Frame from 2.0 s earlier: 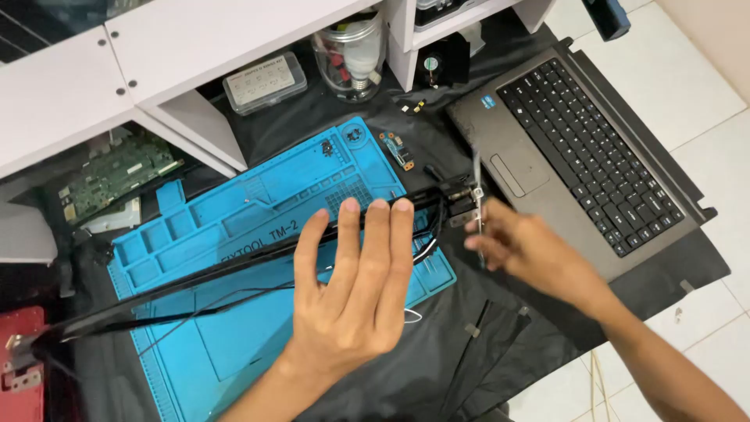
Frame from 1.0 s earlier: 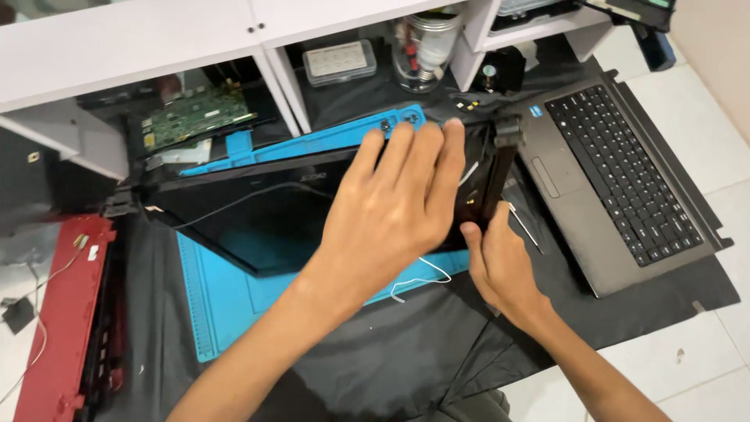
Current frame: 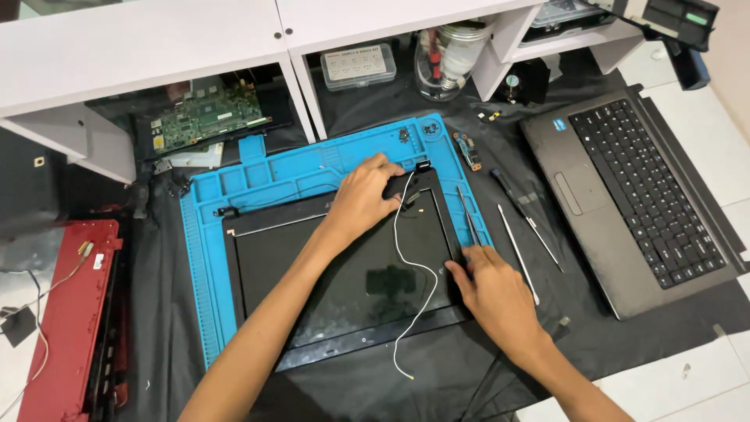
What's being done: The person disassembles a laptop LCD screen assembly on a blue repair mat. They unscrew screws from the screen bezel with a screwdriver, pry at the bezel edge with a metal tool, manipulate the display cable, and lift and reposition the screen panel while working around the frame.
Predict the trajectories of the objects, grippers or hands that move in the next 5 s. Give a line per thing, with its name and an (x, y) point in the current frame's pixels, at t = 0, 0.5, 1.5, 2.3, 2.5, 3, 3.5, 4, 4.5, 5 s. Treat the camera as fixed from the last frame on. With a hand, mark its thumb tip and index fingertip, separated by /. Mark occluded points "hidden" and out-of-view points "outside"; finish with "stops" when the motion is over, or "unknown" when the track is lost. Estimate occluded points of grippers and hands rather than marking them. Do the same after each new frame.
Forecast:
left hand: (398, 199)/(398, 173) (397, 201)/(399, 173) (388, 206)/(396, 170) (389, 213)/(397, 171) (388, 205)/(397, 170) (378, 215)/(388, 173) (233, 202)/(231, 199) (226, 204)/(228, 201) (225, 207)/(232, 198) (230, 196)/(234, 194)
right hand: (451, 265)/(467, 254) (447, 201)/(462, 196) (421, 163)/(421, 160) (422, 156)/(429, 152) (435, 212)/(453, 184) (429, 228)/(439, 196) (433, 230)/(442, 201) stops

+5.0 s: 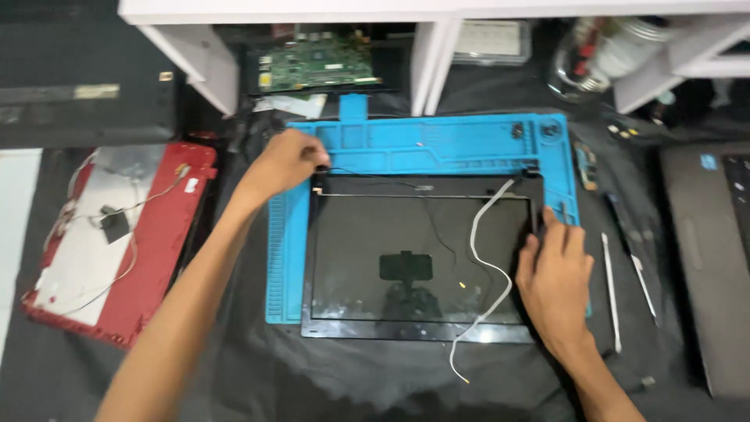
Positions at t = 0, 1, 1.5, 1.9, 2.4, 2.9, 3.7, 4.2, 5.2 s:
laptop LCD screen assembly: (422, 258) (428, 255) (434, 260) (435, 256) (440, 259) (440, 257) (443, 251) (436, 242) (434, 249)
black screen bezel frame: (422, 258) (428, 255) (434, 260) (435, 256) (440, 259) (440, 257) (443, 251) (436, 242) (434, 249)
flat metal pry tool: (612, 292) (612, 292) (612, 292) (612, 292) (612, 292) (617, 279) outside outside outside
thin white cable: (492, 266) (492, 266) (492, 266) (492, 266) (492, 266) (492, 266) (515, 243) (514, 241) (520, 246)
left hand: (320, 160)/(323, 158) (325, 227)/(312, 203) (526, 342)/(529, 307) (519, 344)/(528, 314) (488, 360)/(529, 323) (462, 349)/(486, 312) (462, 307)/(499, 272) (466, 298)/(503, 265) (472, 307)/(506, 270)
right hand: (533, 241)/(552, 212) (548, 234)/(563, 203) (541, 254)/(559, 211) (543, 252)/(561, 212) (565, 273)/(582, 230) (622, 308)/(636, 286) outside (749, 341)/outside (648, 374)/(623, 329)

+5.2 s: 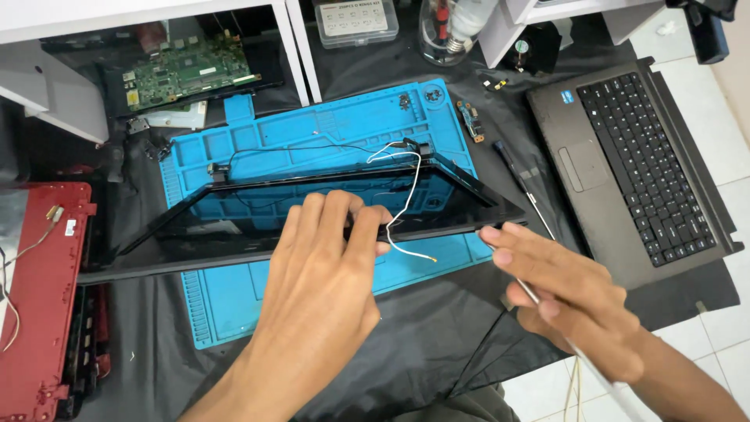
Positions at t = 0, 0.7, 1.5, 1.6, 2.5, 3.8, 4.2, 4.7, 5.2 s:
laptop LCD screen assembly: (314, 218) (312, 220) (315, 214) (313, 214) (320, 228) (335, 255) stops
black screen bezel frame: (314, 218) (311, 221) (312, 215) (310, 215) (316, 230) (335, 258) (333, 260) (328, 257) (320, 267)
flat metal pry tool: (572, 346) (600, 174) (579, 296) (580, 290) (632, 162) (508, 200) stops
thin white cable: (408, 202) (408, 202) (386, 186) (384, 184) (391, 195) (375, 257) stops
left hand: (361, 266)/(380, 221) (359, 271)/(378, 230) (373, 248)/(362, 214) (378, 245)/(362, 212) (357, 289)/(364, 236) (376, 342)/(374, 314) (337, 347)/(330, 313) (333, 343)/(324, 316) (329, 366)/(310, 329)
right hand: (528, 289)/(500, 255) (530, 205)/(559, 180) (479, 253)/(480, 262) (481, 250)/(490, 255) (635, 176)/(649, 149) (445, 250)/(461, 222) (441, 249)/(460, 224) (439, 251)/(454, 224) (446, 248)/(456, 225)

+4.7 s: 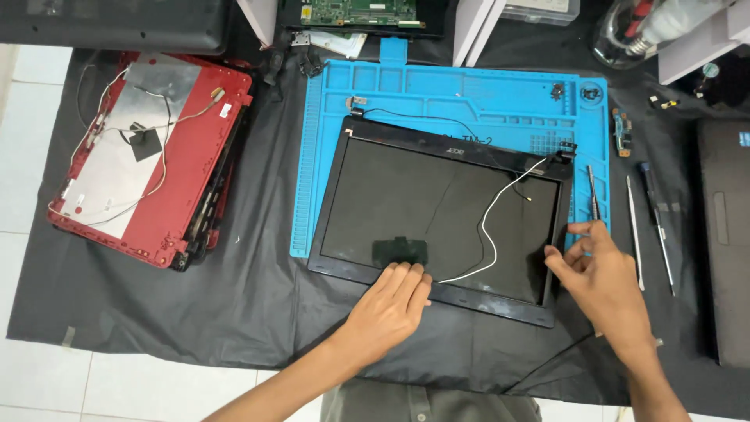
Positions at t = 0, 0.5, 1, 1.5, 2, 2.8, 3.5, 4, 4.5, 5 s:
black screen bezel frame: (439, 223) (437, 228) (441, 229) (449, 242) (448, 341) (419, 328) (420, 323) (502, 297) (692, 312) outside
thin white cable: (489, 239) (489, 239) (489, 239) (489, 239) (489, 239) (489, 239) (477, 130) stops
left hand: (423, 301)/(424, 273) (429, 318)/(426, 277) (355, 156)/(336, 127) (346, 164)/(328, 144) (320, 249)/(304, 229) (311, 241)/(301, 220) (310, 244)/(295, 208) (363, 200)/(353, 163) (659, 180)/(671, 114) outside
right hand: (549, 255)/(574, 234) (562, 253)/(578, 235) (559, 257)/(580, 240) (572, 263)/(591, 245) (566, 343)/(589, 328) (481, 229)/(430, 201) (447, 108)/(448, 82) (673, 274)/(671, 223) outside outside

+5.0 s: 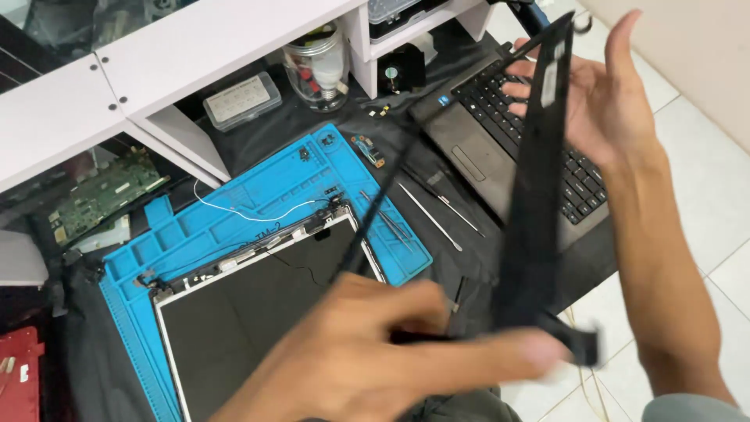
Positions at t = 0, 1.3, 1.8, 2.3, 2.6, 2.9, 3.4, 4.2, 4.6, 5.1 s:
laptop LCD screen assembly: (279, 326) (279, 326) (279, 326) (279, 326) (279, 326) (279, 326) (279, 326) (273, 319) (273, 312) (278, 306)
black screen bezel frame: (475, 199) (534, 178) (522, 152) (518, 145) (520, 144) (521, 145) (512, 150) stops
left hand: (442, 372)/(533, 346) (459, 193)/(458, 196) (462, 163)/(462, 178) (460, 159)/(459, 177) (462, 159)/(459, 178) (463, 159)/(457, 180) (430, 163)/(422, 183) (152, 389)/(128, 388) (156, 410)/(114, 395) outside
right hand: (642, 9)/(518, 51) (529, 61)/(530, 71) (522, 60)/(525, 44) (520, 69)/(528, 44) (524, 66)/(526, 43) (517, 67)/(524, 48) (493, 97)/(494, 68) (364, 290)/(358, 264) (369, 297)/(363, 257) (370, 294)/(371, 286)

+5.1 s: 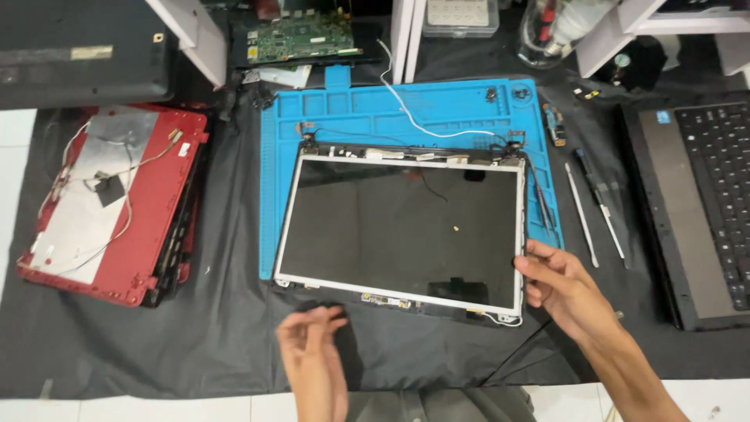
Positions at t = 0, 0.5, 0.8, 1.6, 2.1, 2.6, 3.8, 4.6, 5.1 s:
laptop LCD screen assembly: (402, 230) (381, 245) (355, 261) (362, 217) (375, 198) (380, 210) (380, 217) stops
dark-handled screwdriver: (601, 205) (601, 205) (601, 205) (601, 205) (601, 205) (593, 197) (552, 92) (513, 117) (500, 115)
thin white cable: (414, 122) (414, 122) (414, 122) (356, 354) (292, 291) hidden hidden hidden (336, 294)
left hand: (318, 316)/(308, 314) (327, 293)/(289, 280) (291, 297)/(255, 266) (351, 141)/(373, 107) (407, 136)/(421, 122) (422, 158)/(416, 147) (436, 166)/(416, 116) (439, 150)/(436, 145) (471, 159)/(470, 153)
right hand: (521, 262)/(519, 257) (491, 299)/(476, 262) (482, 325)/(463, 323) (466, 262)/(454, 258) (511, 354)/(494, 331) (598, 199)/(607, 186) (553, 87)/(609, 54) (528, 108)/(570, 79) (507, 110)/(539, 74)

